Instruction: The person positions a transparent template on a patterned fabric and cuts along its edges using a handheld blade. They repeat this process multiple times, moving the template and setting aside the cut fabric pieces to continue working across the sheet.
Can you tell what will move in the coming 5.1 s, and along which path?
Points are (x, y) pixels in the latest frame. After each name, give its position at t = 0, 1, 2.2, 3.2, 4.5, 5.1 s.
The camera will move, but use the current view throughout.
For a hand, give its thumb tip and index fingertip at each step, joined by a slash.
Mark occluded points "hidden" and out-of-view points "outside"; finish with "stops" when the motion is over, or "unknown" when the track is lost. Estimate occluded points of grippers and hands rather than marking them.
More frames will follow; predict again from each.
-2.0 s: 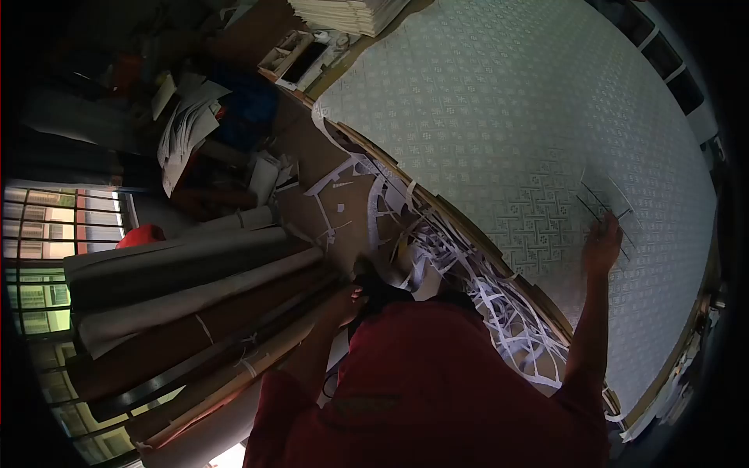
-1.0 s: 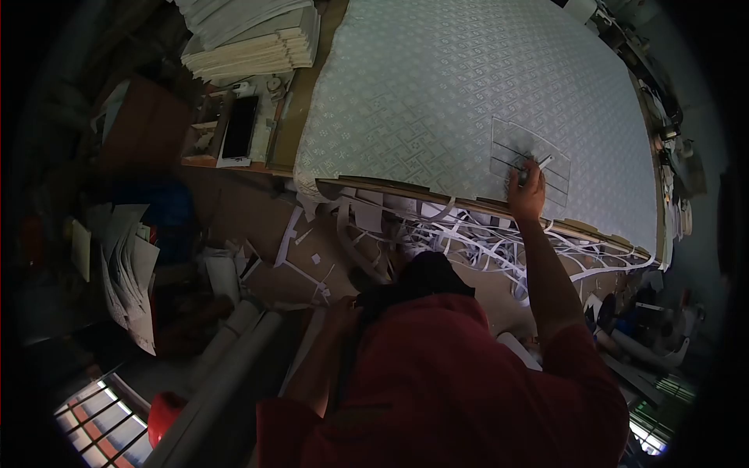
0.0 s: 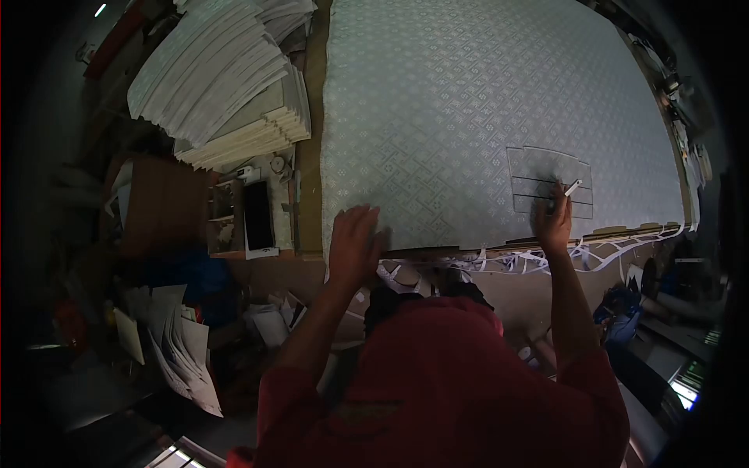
transparent template with black lines: (550, 184) (421, 193) (411, 202) stops
handheld cutting blade: (570, 191) (499, 204) (493, 209) stops
left hand: (378, 235)/(374, 214) (375, 230)/(359, 198) (374, 242)/(354, 202) (373, 241)/(343, 196) (372, 243)/(352, 203) (375, 244)/(357, 207)
right hand: (541, 205)/(559, 183) (470, 236)/(483, 207) (462, 238)/(476, 218) stops

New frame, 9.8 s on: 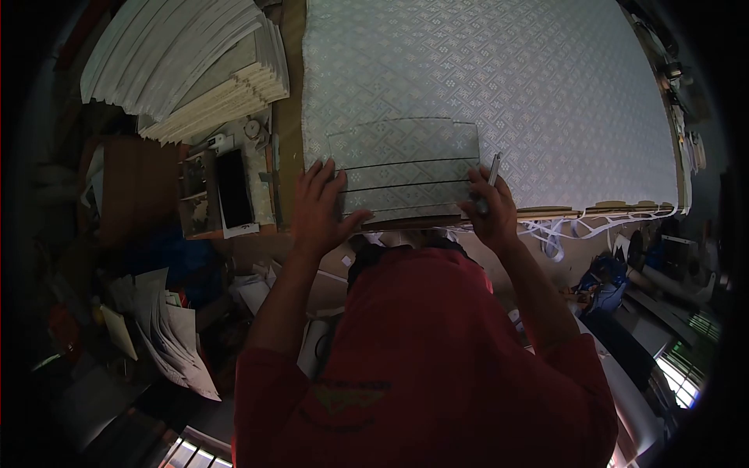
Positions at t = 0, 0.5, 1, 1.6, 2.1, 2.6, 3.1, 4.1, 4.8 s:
handheld cutting blade: (493, 175) (491, 176) (491, 176) (493, 175) (492, 175) (492, 175) (491, 176) (490, 174) (519, 225)
right hand: (464, 204)/(475, 187) (463, 204)/(475, 188) (463, 204)/(475, 188) (463, 205)/(474, 188) (464, 204)/(474, 188) (465, 204)/(474, 186) (464, 204)/(474, 187) (463, 205)/(476, 188) (509, 226)/(510, 212)

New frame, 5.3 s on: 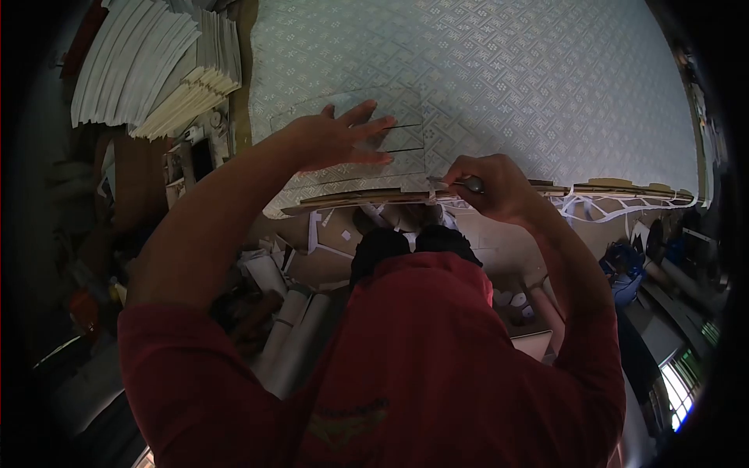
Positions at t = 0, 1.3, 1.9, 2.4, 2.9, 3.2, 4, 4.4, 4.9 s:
handheld cutting blade: (459, 183) (445, 172) (385, 184) (338, 224) (456, 195) (454, 192) (438, 182) (436, 148) (433, 110)
left hand: (327, 139)/(387, 159) (339, 139)/(386, 155) (343, 155)/(384, 159) (346, 153)/(387, 163) (326, 142)/(387, 158) (325, 143)/(386, 157) (300, 165)/(385, 159) (299, 162)/(386, 159) (339, 157)/(385, 163)
right hand: (454, 189)/(450, 180) (433, 180)/(430, 175) (376, 190)/(372, 185) (339, 232)/(328, 221) (446, 195)/(450, 185) (445, 189)/(453, 182) (429, 177)/(438, 174) (425, 141)/(435, 140) (424, 109)/(433, 107)

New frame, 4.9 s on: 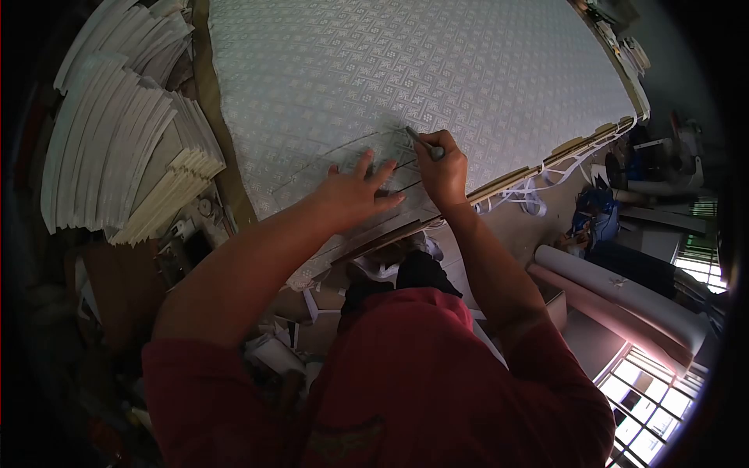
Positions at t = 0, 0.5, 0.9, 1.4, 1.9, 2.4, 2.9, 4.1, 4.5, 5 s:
handheld cutting blade: (425, 143) (426, 141) (433, 125) (412, 112) (419, 116) (407, 140) (402, 138) (393, 115) (361, 124) (306, 153)
left hand: (356, 209)/(398, 201) (366, 207)/(397, 200) (364, 209)/(397, 198) (354, 200)/(396, 196) (355, 200)/(400, 192) (378, 212)/(399, 198) (374, 211)/(399, 199) (374, 209)/(395, 197) (374, 203)/(400, 196) (392, 211)/(400, 183)
right hand: (417, 144)/(423, 140) (417, 144)/(423, 139) (429, 126)/(428, 121) (411, 122)/(407, 117) (414, 123)/(412, 118) (401, 139)/(406, 135) (394, 138)/(400, 136) (392, 123)/(387, 118) (365, 134)/(358, 128) (307, 161)/(302, 156)

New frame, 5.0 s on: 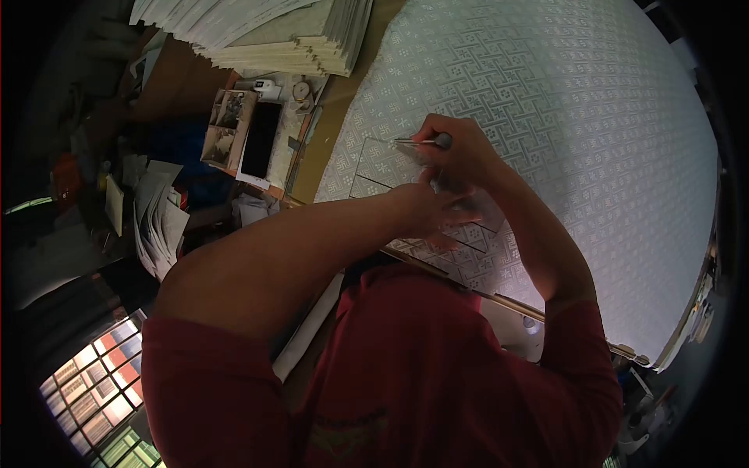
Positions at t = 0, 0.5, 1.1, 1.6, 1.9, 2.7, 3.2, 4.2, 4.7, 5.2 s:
handheld cutting blade: (426, 142) (423, 141) (413, 120) (399, 111) (411, 111) (388, 136) (377, 114) (329, 204) (424, 124) (525, 221)
left hand: (440, 248)/(467, 234) (448, 244)/(473, 222) (445, 235)/(470, 235) (441, 251)/(470, 227) (439, 254)/(469, 232) (451, 257)/(477, 223) (451, 253)/(478, 222) (450, 251)/(472, 223) (443, 239)/(468, 216) (422, 211)/(446, 218)
right hand: (420, 149)/(420, 140) (419, 148)/(418, 138) (411, 127)/(404, 119) (406, 126)/(396, 121) (412, 132)/(406, 125) (382, 142)/(385, 133) (374, 121)/(370, 111) (342, 215)/(333, 216) (412, 143)/(403, 130) (519, 221)/(523, 210)

